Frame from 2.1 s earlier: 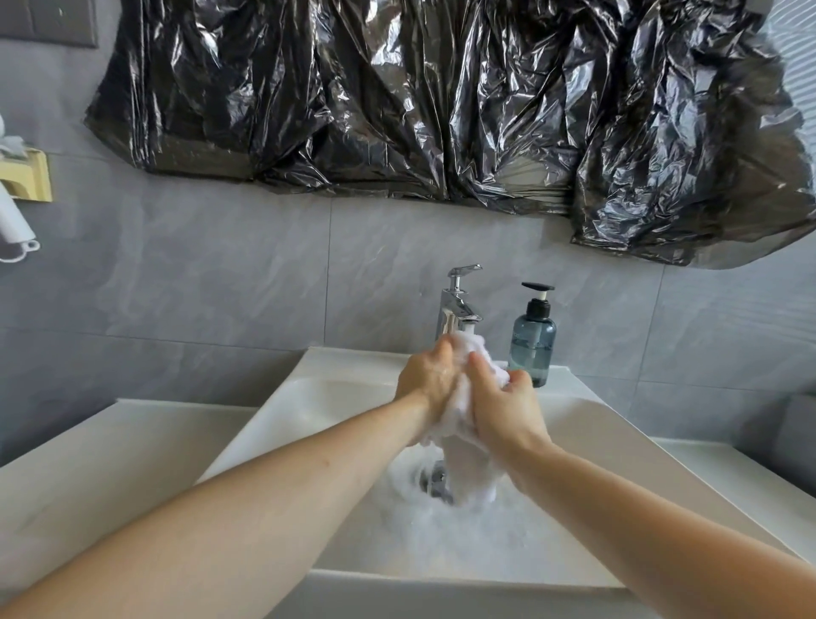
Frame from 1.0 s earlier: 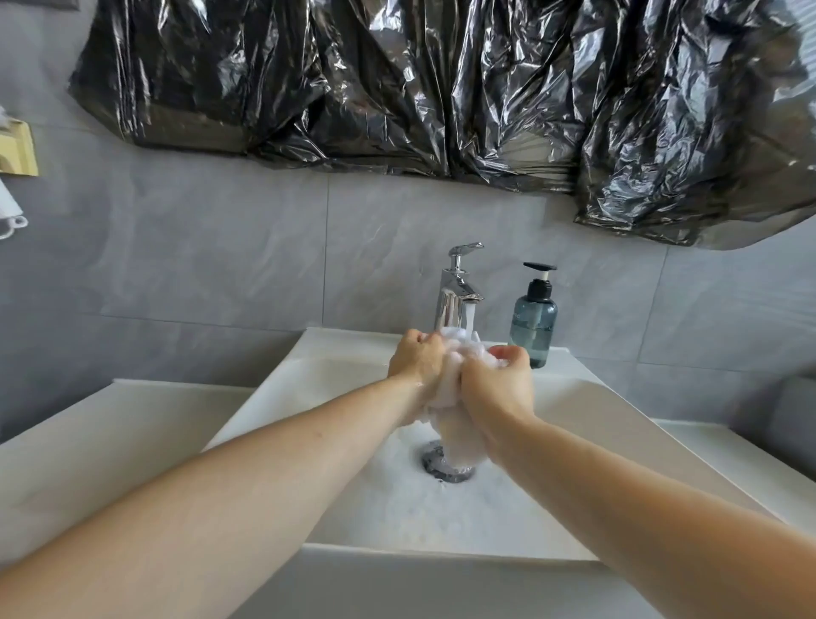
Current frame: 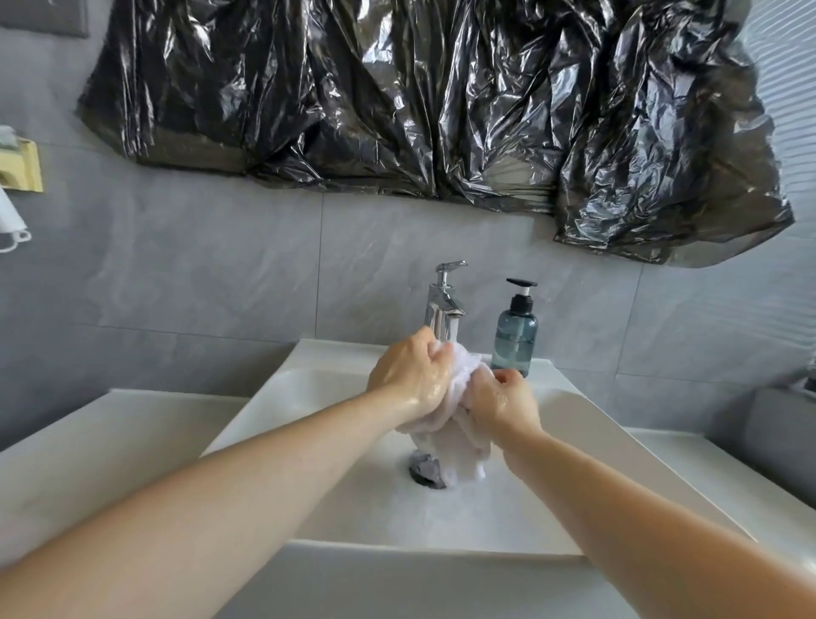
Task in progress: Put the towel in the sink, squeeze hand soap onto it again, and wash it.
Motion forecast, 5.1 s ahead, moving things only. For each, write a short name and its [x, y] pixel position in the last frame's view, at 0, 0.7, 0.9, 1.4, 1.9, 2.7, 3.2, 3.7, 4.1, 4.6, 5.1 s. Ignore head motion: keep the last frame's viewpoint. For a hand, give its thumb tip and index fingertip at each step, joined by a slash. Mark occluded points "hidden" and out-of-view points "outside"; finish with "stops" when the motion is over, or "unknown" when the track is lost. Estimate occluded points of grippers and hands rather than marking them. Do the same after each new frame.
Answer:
white towel: [453, 416] [430, 458] [425, 461] [453, 432] [449, 419] [434, 422] [423, 432] [421, 437] [421, 447] [425, 450] [427, 425]
left hand: [444, 342]/[428, 364] [402, 422]/[408, 404] [404, 453]/[404, 437] [453, 401]/[424, 392] [426, 418]/[434, 366] [405, 341]/[408, 343] [421, 371]/[415, 370] [415, 354]/[421, 354] [430, 376]/[416, 394] [433, 418]/[450, 429] [417, 361]/[431, 357]
right hand: [476, 369]/[475, 387] [498, 418]/[488, 385] [440, 469]/[437, 411] [495, 379]/[477, 369] [502, 365]/[487, 365] [473, 372]/[479, 353] [453, 376]/[487, 354] [481, 384]/[497, 363] [484, 407]/[462, 405] [487, 386]/[466, 362] [504, 372]/[493, 364]

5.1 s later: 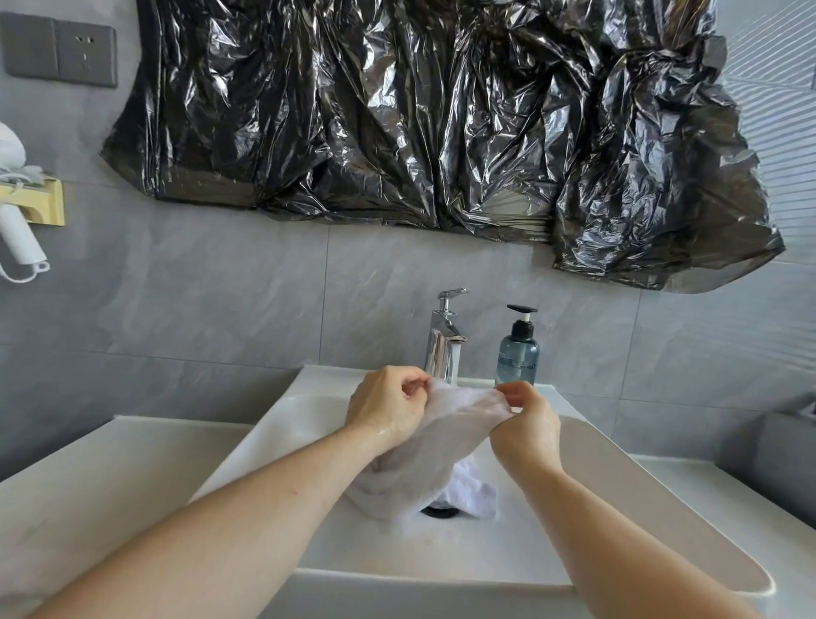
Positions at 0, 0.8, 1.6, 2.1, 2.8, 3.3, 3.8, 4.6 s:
white towel: [431, 453] [426, 456] [424, 454] [421, 445] [430, 458] [439, 430] [432, 457] [420, 453]
left hand: [420, 388]/[434, 384] [408, 354]/[421, 356] [410, 357]/[412, 369] [402, 344]/[408, 353] [432, 394]/[421, 403] [399, 359]/[400, 364] [380, 398]/[392, 387] [413, 371]/[414, 377]
right hand: [507, 399]/[495, 391] [504, 417]/[484, 394] [479, 445]/[462, 432] [441, 451]/[450, 464] [461, 399]/[470, 399] [499, 392]/[481, 405] [479, 394]/[480, 398] [462, 442]/[448, 447]

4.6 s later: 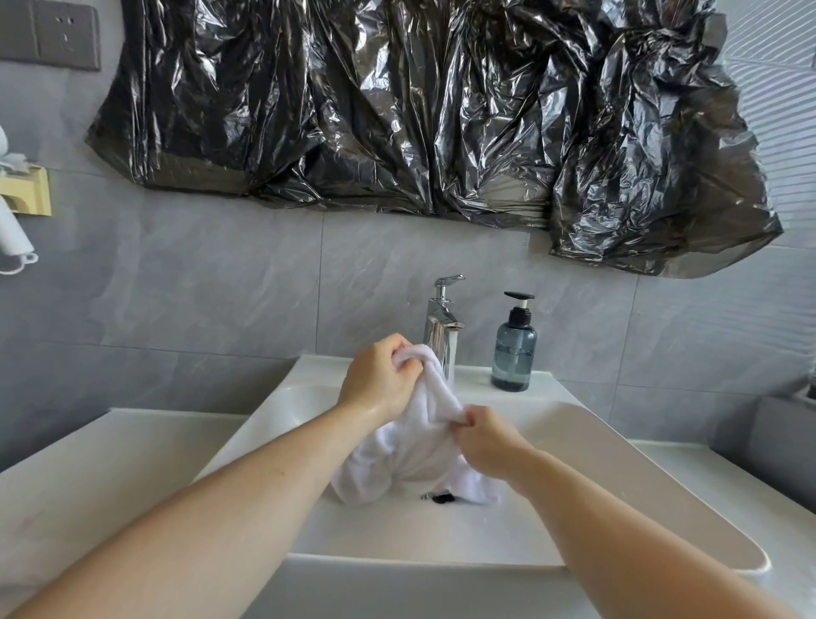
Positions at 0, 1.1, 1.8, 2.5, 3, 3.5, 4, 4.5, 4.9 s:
white towel: [418, 440] [423, 467] [427, 461] [439, 436] [416, 442] [423, 435] [438, 448] [428, 434] [440, 458]
left hand: [410, 359]/[411, 365] [413, 413]/[423, 412] [365, 393]/[378, 388] [414, 347]/[417, 362] [399, 325]/[385, 356] [371, 352]/[379, 349] [432, 399]/[433, 398] [386, 354]/[388, 363] [424, 416]/[429, 392]
right hand: [460, 429]/[445, 434] [458, 423]/[448, 434] [476, 409]/[473, 391] [495, 371]/[474, 370] [458, 421]/[452, 430] [464, 407]/[472, 423] [467, 383]/[460, 393] [461, 403]/[468, 418] [447, 396]/[477, 417]

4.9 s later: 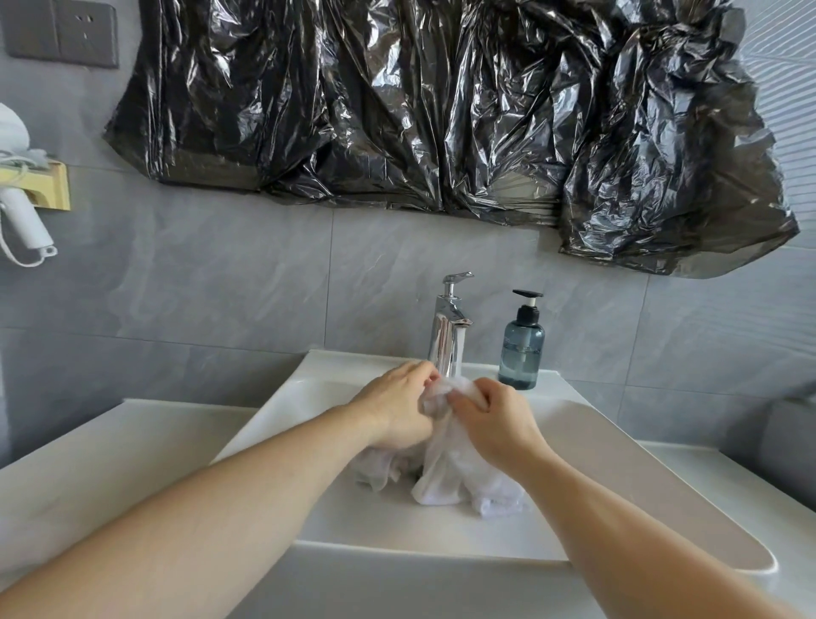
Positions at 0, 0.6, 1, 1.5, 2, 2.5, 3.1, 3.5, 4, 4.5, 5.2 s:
white towel: [446, 453] [441, 447] [446, 437] [466, 461] [448, 426] [434, 426] [440, 427] [423, 430] [427, 444] [420, 441] [432, 446]
left hand: [431, 411]/[436, 388] [421, 391]/[416, 389] [413, 381]/[409, 388] [443, 460]/[449, 403] [420, 394]/[413, 395] [383, 357]/[377, 359] [419, 379]/[417, 385] [387, 364]/[387, 384] [431, 398]/[439, 382] [422, 369]/[410, 383] [429, 406]/[415, 407]
right hand: [454, 392]/[484, 413] [437, 389]/[455, 385] [489, 410]/[488, 418] [483, 386]/[482, 415] [478, 355]/[469, 374] [462, 372]/[454, 408] [471, 415]/[452, 398] [472, 386]/[466, 399] [472, 381]/[468, 372] [457, 400]/[457, 420] [498, 380]/[484, 375]

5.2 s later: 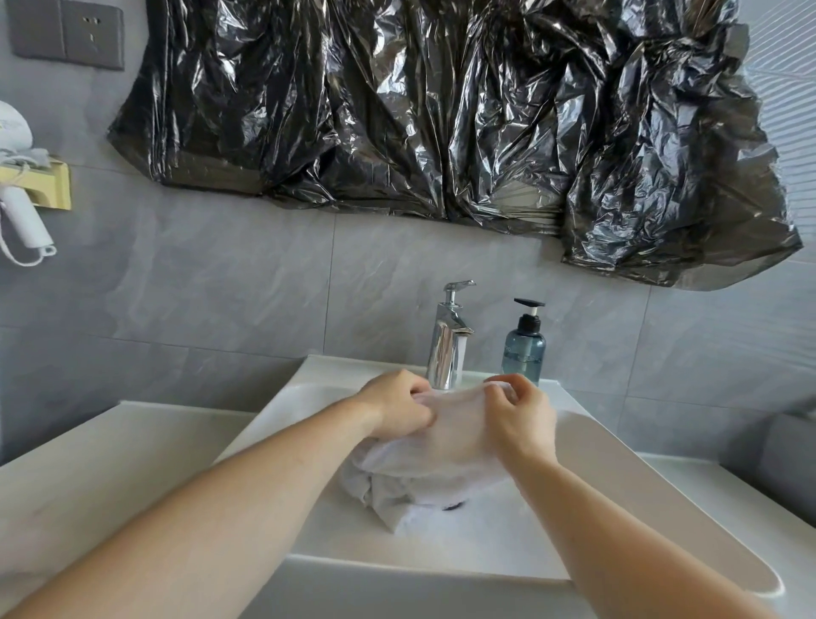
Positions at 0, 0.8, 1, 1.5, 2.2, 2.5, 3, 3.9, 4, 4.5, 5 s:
white towel: [431, 457] [435, 451] [432, 456] [440, 457] [439, 460] [442, 451] [429, 462] [439, 454] [444, 454] [443, 458] [467, 471]
left hand: [429, 416]/[415, 417] [433, 401]/[428, 404] [436, 391]/[432, 388] [444, 414]/[434, 429] [460, 395]/[452, 391] [445, 408]/[428, 416] [442, 416]/[427, 410] [439, 383]/[424, 381] [434, 385]/[423, 391] [440, 364]/[445, 363] [441, 406]/[433, 392]
right hand: [499, 391]/[484, 385] [508, 388]/[503, 402] [466, 410]/[476, 401] [513, 389]/[504, 397] [477, 384]/[477, 399] [501, 372]/[495, 384] [467, 416]/[456, 411] [459, 407]/[463, 420] [483, 396]/[479, 408] [463, 419]/[463, 404] [505, 393]/[509, 408]

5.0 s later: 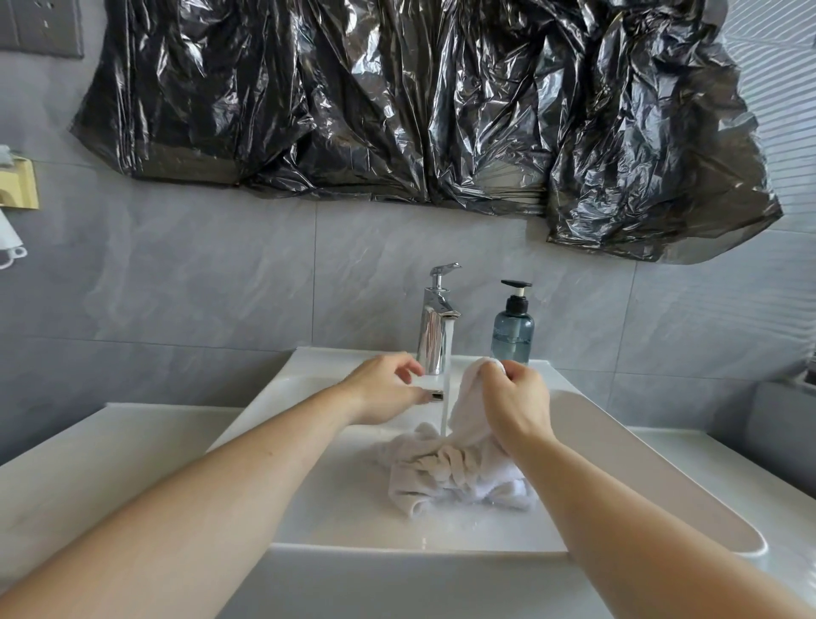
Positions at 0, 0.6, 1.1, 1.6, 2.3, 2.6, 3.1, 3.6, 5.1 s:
white towel: [459, 453] [447, 436] [447, 447] [441, 437] [442, 441] [440, 448] [445, 441] [442, 456] [453, 465]
left hand: [431, 390]/[423, 377] [412, 343]/[417, 354] [449, 363]/[437, 360] [415, 345]/[415, 364] [440, 350]/[439, 361] [442, 357]/[452, 363] [433, 384]/[423, 398] [424, 366]/[426, 376] [431, 388]/[444, 367]
right hand: [493, 374]/[498, 388] [482, 379]/[470, 380] [464, 374]/[466, 394] [464, 364]/[463, 388] [452, 375]/[458, 377] [430, 394]/[442, 380] [475, 362]/[477, 388] [440, 415]/[455, 368] [447, 411]/[451, 383]

